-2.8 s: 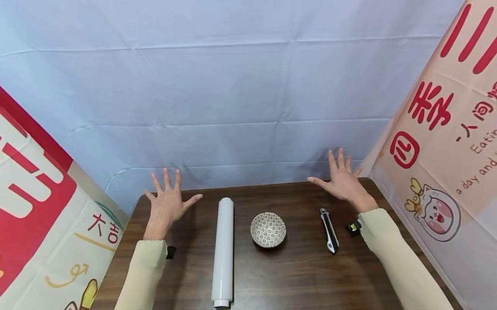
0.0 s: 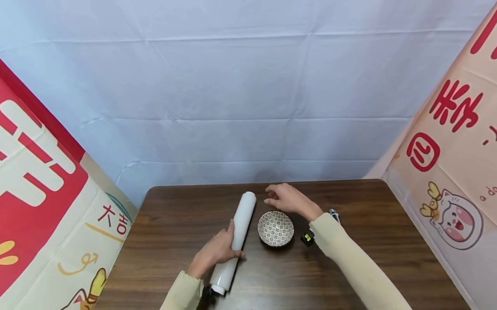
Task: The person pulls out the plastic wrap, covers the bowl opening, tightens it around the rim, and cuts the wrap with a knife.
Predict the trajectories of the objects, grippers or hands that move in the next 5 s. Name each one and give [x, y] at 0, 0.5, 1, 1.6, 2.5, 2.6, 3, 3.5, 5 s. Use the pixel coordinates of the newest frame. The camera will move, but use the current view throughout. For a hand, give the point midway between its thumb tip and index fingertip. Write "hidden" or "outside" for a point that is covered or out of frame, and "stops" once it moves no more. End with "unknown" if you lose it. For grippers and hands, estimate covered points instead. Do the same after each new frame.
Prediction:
white roll of plastic wrap: [235, 242] [239, 233] [239, 231] [241, 228] [262, 209] [263, 208] [268, 207] stops
left hand: [243, 235] [247, 228] [226, 257] [223, 258] [231, 217] [231, 213] [233, 203] [235, 205] [238, 201]
right hand: [270, 196] [267, 195] [266, 197] [277, 195] [307, 194] [308, 194] [313, 194] [316, 196] [308, 197]

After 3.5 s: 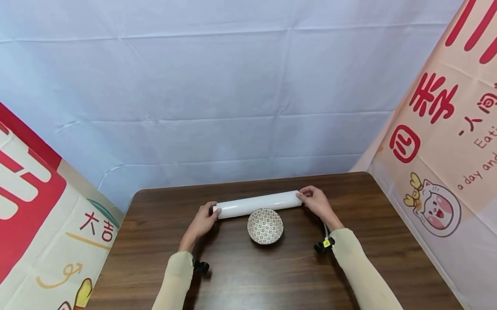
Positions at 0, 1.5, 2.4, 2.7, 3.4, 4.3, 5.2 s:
left hand: [224, 205] [227, 201] [227, 202] [227, 202] [227, 203] [245, 201] [238, 200]
right hand: [304, 193] [297, 194] [299, 195] [299, 202] [287, 196] [287, 186] [291, 188]

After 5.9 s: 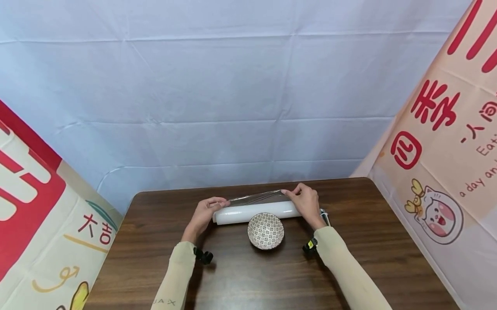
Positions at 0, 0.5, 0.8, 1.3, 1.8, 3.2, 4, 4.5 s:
left hand: [232, 202] [231, 199] [232, 200] [233, 200] [233, 201] [233, 194] [232, 188] [231, 185]
right hand: [293, 193] [293, 193] [293, 192] [288, 193] [292, 196] [287, 189] [287, 185] [287, 183]

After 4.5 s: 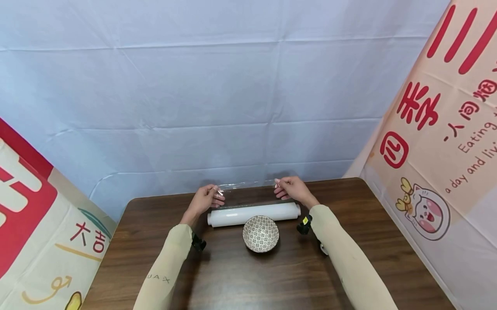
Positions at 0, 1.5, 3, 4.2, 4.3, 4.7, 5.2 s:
white roll of plastic wrap: [254, 214] [255, 212] [255, 209] [253, 198] [253, 198] [254, 204] [253, 204]
left hand: [225, 189] [225, 176] [224, 162] [218, 143] [218, 139] [217, 130] [217, 127]
right hand: [281, 185] [282, 172] [282, 159] [283, 138] [283, 135] [285, 125] [284, 124]

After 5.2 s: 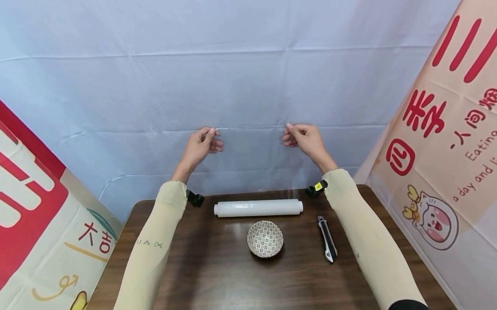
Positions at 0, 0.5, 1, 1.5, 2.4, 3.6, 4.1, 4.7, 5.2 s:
left hand: [224, 133] [223, 139] [224, 152] [225, 167] [225, 196] [222, 235] [223, 244] [222, 251] [224, 253]
right hand: [290, 129] [292, 136] [297, 149] [300, 159] [304, 195] [301, 230] [303, 236] [301, 243] [303, 245]

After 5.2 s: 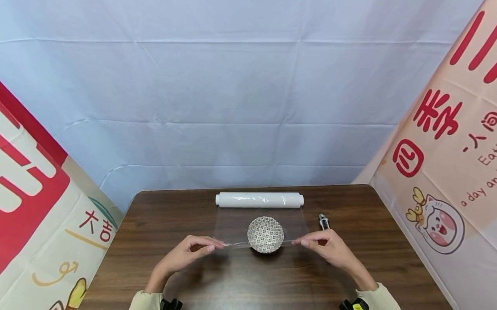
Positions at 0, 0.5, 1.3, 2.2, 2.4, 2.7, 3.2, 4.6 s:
left hand: [224, 247] [224, 252] [232, 257] [217, 241] [220, 236] [241, 238] [246, 238] [246, 235]
right hand: [304, 242] [303, 245] [303, 252] [304, 241] [303, 237] [300, 235] [295, 232] [290, 231]

